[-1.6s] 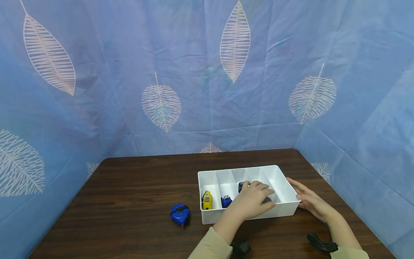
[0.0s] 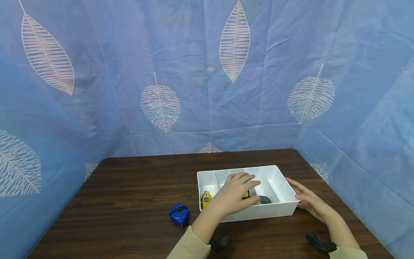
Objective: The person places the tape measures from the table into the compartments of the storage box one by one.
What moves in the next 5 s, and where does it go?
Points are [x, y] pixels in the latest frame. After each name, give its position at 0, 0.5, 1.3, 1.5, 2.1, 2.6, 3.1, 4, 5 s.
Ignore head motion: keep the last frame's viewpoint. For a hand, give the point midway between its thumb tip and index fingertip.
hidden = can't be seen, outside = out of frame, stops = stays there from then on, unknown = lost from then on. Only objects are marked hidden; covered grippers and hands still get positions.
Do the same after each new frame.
left hand: [265, 191] [258, 189] [246, 186] [243, 187] [231, 190] [218, 193] [207, 197] [194, 205] [192, 210]

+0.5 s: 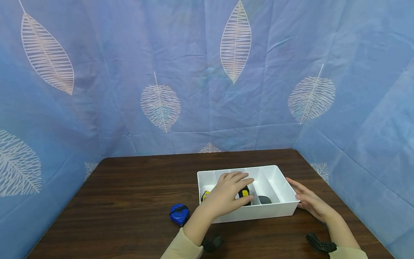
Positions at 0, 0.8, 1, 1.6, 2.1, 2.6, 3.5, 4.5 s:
left hand: [258, 189] [246, 186] [243, 187] [231, 190] [218, 193] [207, 197] [194, 205] [192, 210]

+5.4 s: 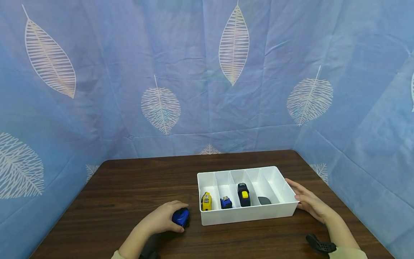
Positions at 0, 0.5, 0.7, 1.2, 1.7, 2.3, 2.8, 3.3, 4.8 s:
large blue tape measure with black strap: [180, 217] [181, 217] [181, 216] [181, 213] [180, 208] [181, 202] [183, 198] [188, 193] [207, 185]
left hand: [192, 218] [192, 219] [192, 217] [192, 214] [192, 208] [193, 202] [195, 197] [200, 193] [218, 185]

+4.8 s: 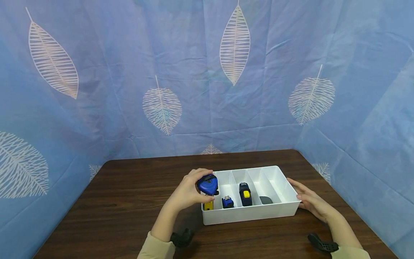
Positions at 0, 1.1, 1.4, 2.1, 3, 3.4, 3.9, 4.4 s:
large blue tape measure with black strap: [208, 184] [226, 184] [229, 184] [243, 185] [261, 184] [265, 185] [272, 187] [277, 188]
left hand: [219, 185] [237, 183] [241, 184] [255, 184] [273, 184] [277, 184] [283, 186] [287, 187]

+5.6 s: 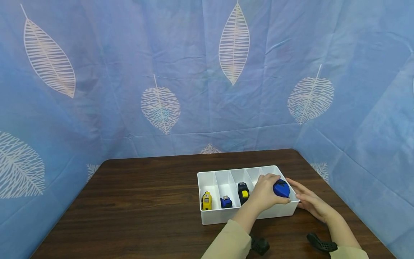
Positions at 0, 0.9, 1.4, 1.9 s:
left hand: [291, 188] [293, 190] [291, 192] [290, 200]

